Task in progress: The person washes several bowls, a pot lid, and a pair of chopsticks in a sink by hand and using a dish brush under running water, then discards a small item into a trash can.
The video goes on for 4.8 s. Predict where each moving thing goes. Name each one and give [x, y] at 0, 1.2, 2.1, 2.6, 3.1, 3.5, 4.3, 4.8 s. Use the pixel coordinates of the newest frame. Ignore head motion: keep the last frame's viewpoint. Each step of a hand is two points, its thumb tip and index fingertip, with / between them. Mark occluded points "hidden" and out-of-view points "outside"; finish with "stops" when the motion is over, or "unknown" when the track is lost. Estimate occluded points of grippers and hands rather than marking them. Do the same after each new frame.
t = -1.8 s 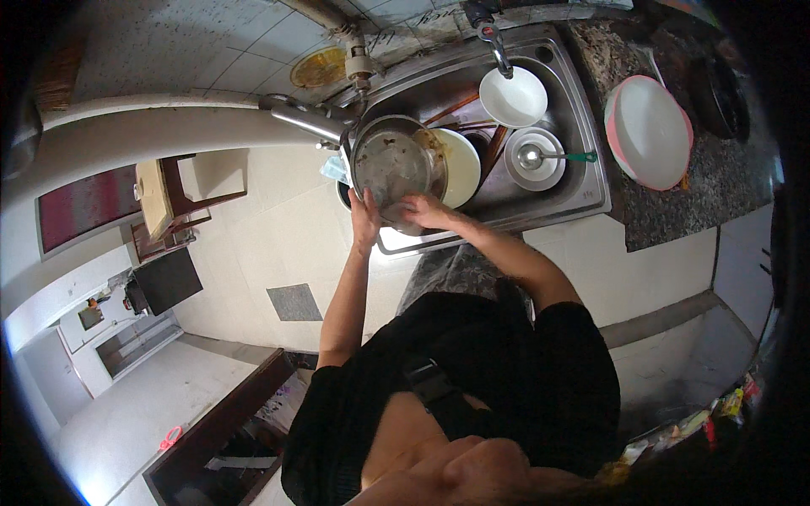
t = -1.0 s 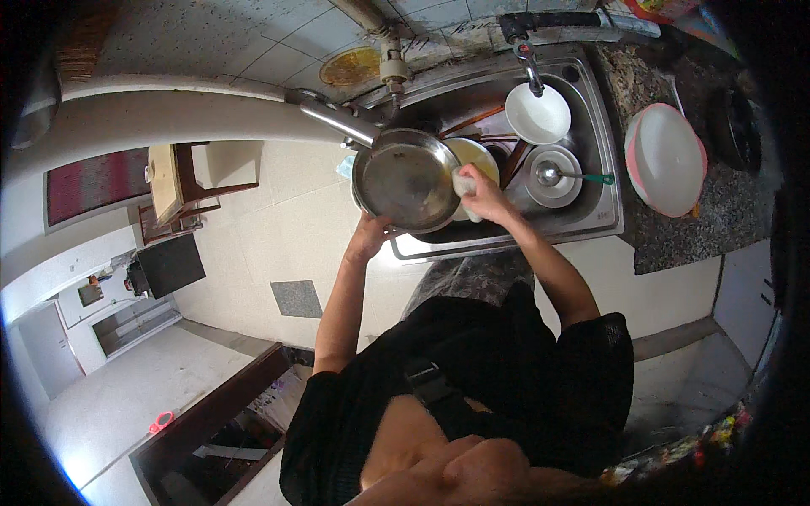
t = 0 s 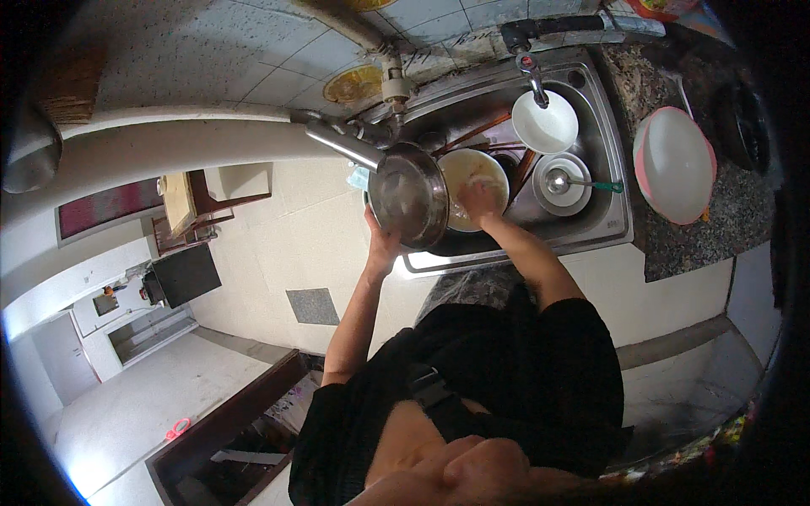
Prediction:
stainless steel basin: [408, 196] [428, 180] [440, 185] [451, 176] [418, 186] [425, 167] [423, 165] [418, 179]
white dishcloth: [477, 187] [445, 194] hidden hidden [482, 185] [432, 206] [420, 199] [469, 177]
left hand: [402, 227]/[375, 203] [421, 221]/[397, 183] [420, 227]/[424, 221] [464, 223]/[467, 211] [403, 217]/[406, 200] [420, 209]/[422, 183] [406, 200]/[405, 177] [389, 212]/[387, 188]
right hand: [472, 200]/[466, 192] [445, 188]/[447, 177] [481, 176]/[483, 168] [485, 159]/[483, 162] [476, 197]/[473, 183] [438, 218]/[430, 199] [421, 195]/[431, 190] [473, 179]/[476, 176]

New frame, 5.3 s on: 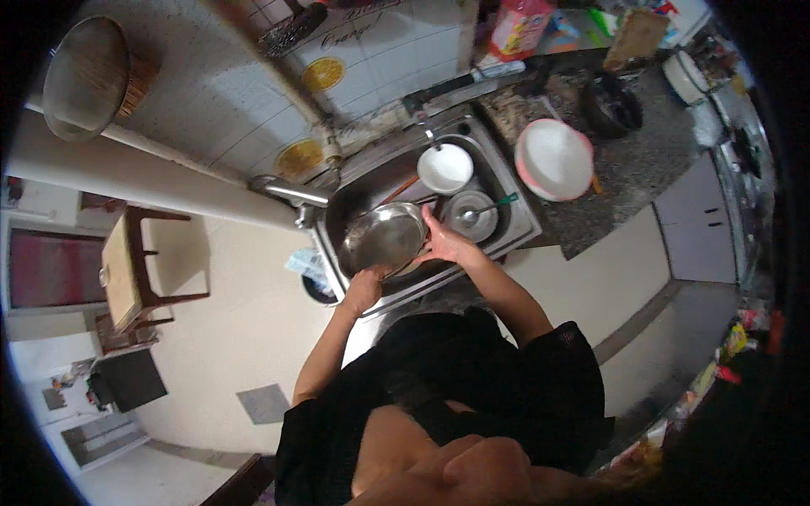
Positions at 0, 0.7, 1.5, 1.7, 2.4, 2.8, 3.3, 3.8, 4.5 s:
stainless steel basin: [383, 239] [567, 159] [551, 149] stops
large white bowl: [402, 237] [402, 237] [395, 241] [401, 240] [402, 239] [403, 241] [397, 241] [387, 246] [387, 246]
bunch of wooden chopsticks: [408, 191] [408, 191] [408, 191] [408, 191] [408, 191] [408, 191] [390, 213] [383, 263] [389, 268]
left hand: [376, 281]/[392, 267] [401, 262]/[380, 250] [407, 276]/[395, 264] [407, 287]/[399, 275] [394, 272]/[370, 267] [383, 269]/[374, 265] [380, 270]/[362, 266] [402, 265]/[413, 262] [421, 267]/[424, 262]
right hand: [424, 214]/[410, 221] [596, 187]/[590, 179] [458, 223]/[447, 212] [416, 241]/[400, 237] [451, 221]/[439, 212] [448, 228]/[439, 227] [439, 229]/[428, 234] [396, 207]/[376, 210] [420, 196]/[421, 194]

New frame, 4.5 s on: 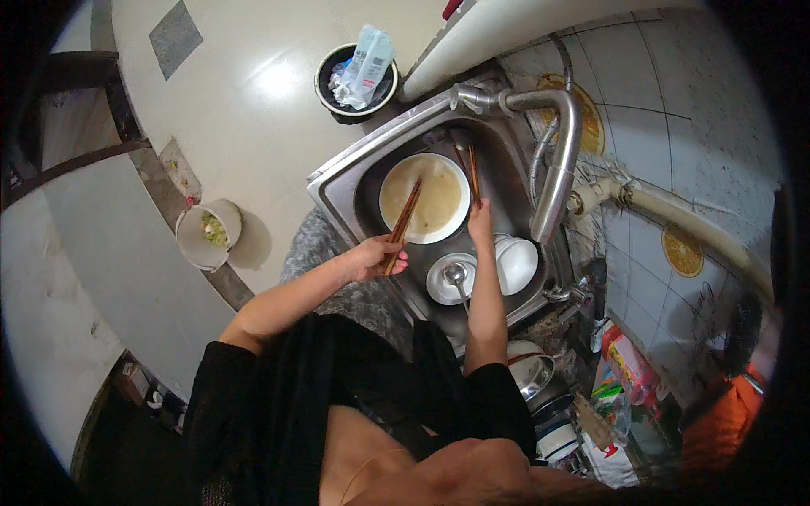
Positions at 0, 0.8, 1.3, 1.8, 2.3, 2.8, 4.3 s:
white dishcloth: [428, 189] [428, 189] [428, 189] [428, 189] [428, 189] [428, 189] [435, 225]
bunch of wooden chopsticks: [404, 224] [413, 230] [424, 214] [424, 203] [414, 223] [419, 224] [413, 232]
left hand: [402, 246]/[408, 247] [408, 228]/[417, 251] [414, 220]/[425, 245] [408, 226]/[420, 238] [408, 208]/[430, 233] [418, 235]/[425, 245] [419, 250]/[416, 255]
right hand: [477, 209]/[479, 208] [426, 220]/[413, 221] [418, 227]/[418, 231] [432, 148]/[469, 136] [443, 228]/[438, 216] [445, 226]/[433, 224] [441, 236]/[443, 226]

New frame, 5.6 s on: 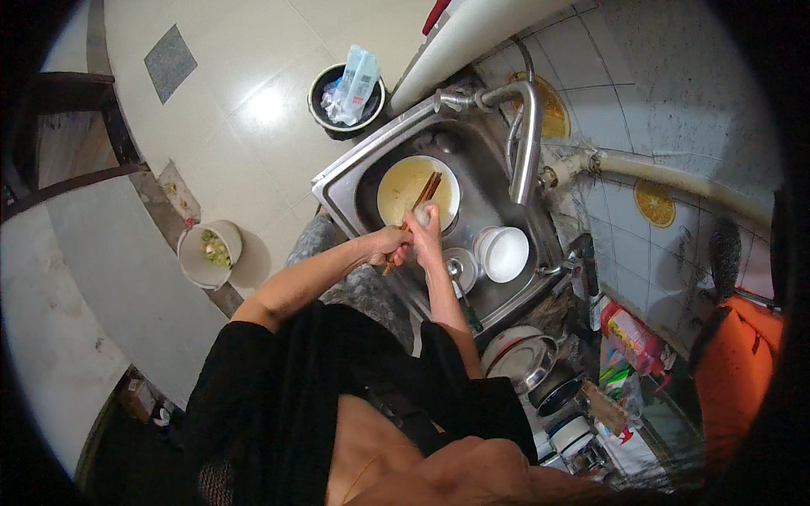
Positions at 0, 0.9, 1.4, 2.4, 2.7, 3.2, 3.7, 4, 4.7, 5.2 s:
white dishcloth: [421, 216] [414, 218] [437, 203] [409, 204] [409, 204] [409, 204] [409, 204] [409, 204] [409, 204] [414, 221]
bunch of wooden chopsticks: [415, 218] [398, 213] [407, 233] [456, 240] [468, 218] stops
purple-handled metal ladle: hidden hidden hidden hidden hidden [382, 179] [382, 179] [393, 166] [391, 255] [418, 240]
translucent plastic rice paddle: hidden hidden hidden hidden hidden hidden hidden [410, 160] [400, 226] [411, 217]
left hand: [415, 241]/[408, 243] [401, 236]/[400, 243] [390, 270]/[391, 258] [399, 210]/[385, 186] [387, 199]/[384, 164] [386, 225]/[383, 188] [393, 226]/[392, 210] [390, 221]/[391, 205] [392, 236]/[392, 249] [381, 244]/[380, 258]
right hand: [411, 213]/[419, 209] [417, 214]/[417, 203] [434, 179]/[435, 181] [455, 221]/[456, 218] [455, 214]/[469, 209] [422, 151]/[424, 147] [418, 165]/[411, 147] [428, 168]/[423, 162] [424, 224]/[418, 206] [416, 222]/[421, 212]

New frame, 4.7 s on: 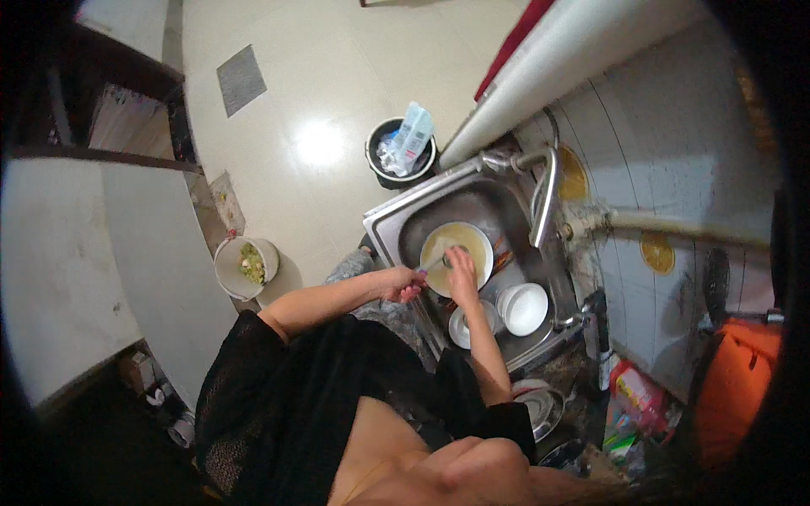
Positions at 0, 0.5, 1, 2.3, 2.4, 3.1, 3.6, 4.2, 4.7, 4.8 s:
white dishcloth: [447, 249] [447, 269] [450, 273] [459, 261] [460, 261] [464, 246] [457, 268] [462, 259] stops
purple-handled metal ladle: [428, 272] [447, 266] [443, 281] [477, 288] [478, 288] [444, 263] [450, 256] [447, 261] [433, 255] [441, 257]
left hand: [426, 275]/[424, 287] [415, 280]/[412, 293] [431, 278]/[433, 287] [444, 293]/[434, 305] [444, 293]/[433, 305] [418, 272]/[409, 286] [432, 271]/[425, 265] [414, 272]/[415, 263] [413, 257]/[416, 266] [418, 260]/[422, 271]
right hand: [456, 271]/[452, 254] [449, 272]/[454, 262] [453, 278]/[456, 274] [469, 252]/[471, 249] [468, 252]/[471, 248] [470, 248]/[483, 241] [462, 264]/[467, 254] [476, 241]/[479, 248] [459, 257]/[467, 247] [460, 262]/[471, 253]

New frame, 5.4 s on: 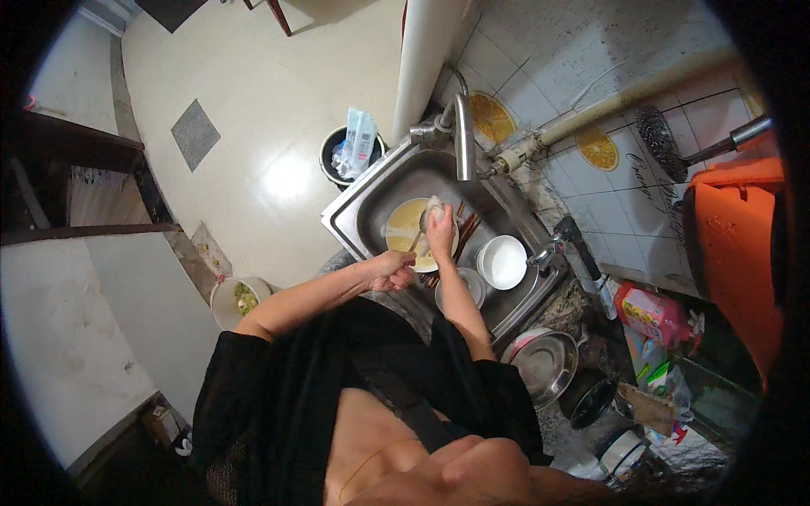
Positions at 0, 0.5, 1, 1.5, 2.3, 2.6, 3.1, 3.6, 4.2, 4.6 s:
white dishcloth: [434, 211] [434, 247] [443, 269] [467, 225] stops
large white bowl: [421, 234] [421, 234] [421, 234] [421, 234] [431, 233] [429, 227] [438, 240] [439, 229] [430, 216] [421, 215]
purple-handled metal ladle: [416, 239] [402, 198] [420, 190] [418, 203] hidden hidden hidden hidden hidden hidden
translucent plastic rice paddle: [399, 233] [399, 233] [399, 233] [400, 218] [351, 186] [344, 180] [349, 185] [348, 185] [376, 220] [391, 232]
left hand: [416, 256]/[410, 264] [405, 215]/[396, 209] [401, 205]/[404, 190] [397, 241]/[398, 238] [373, 226]/[375, 206] [380, 220]/[384, 200] [390, 220]/[395, 208] [390, 218]/[393, 205] [385, 235]/[389, 226] [377, 239]/[384, 232]
right hand: [431, 213]/[443, 203] [434, 235]/[444, 228] [450, 260]/[461, 256] [475, 248]/[495, 244] [442, 266]/[443, 261] [460, 248]/[465, 242] [468, 227]/[483, 211] [470, 240]/[478, 237] [430, 243]/[423, 248] [434, 184]/[441, 179]

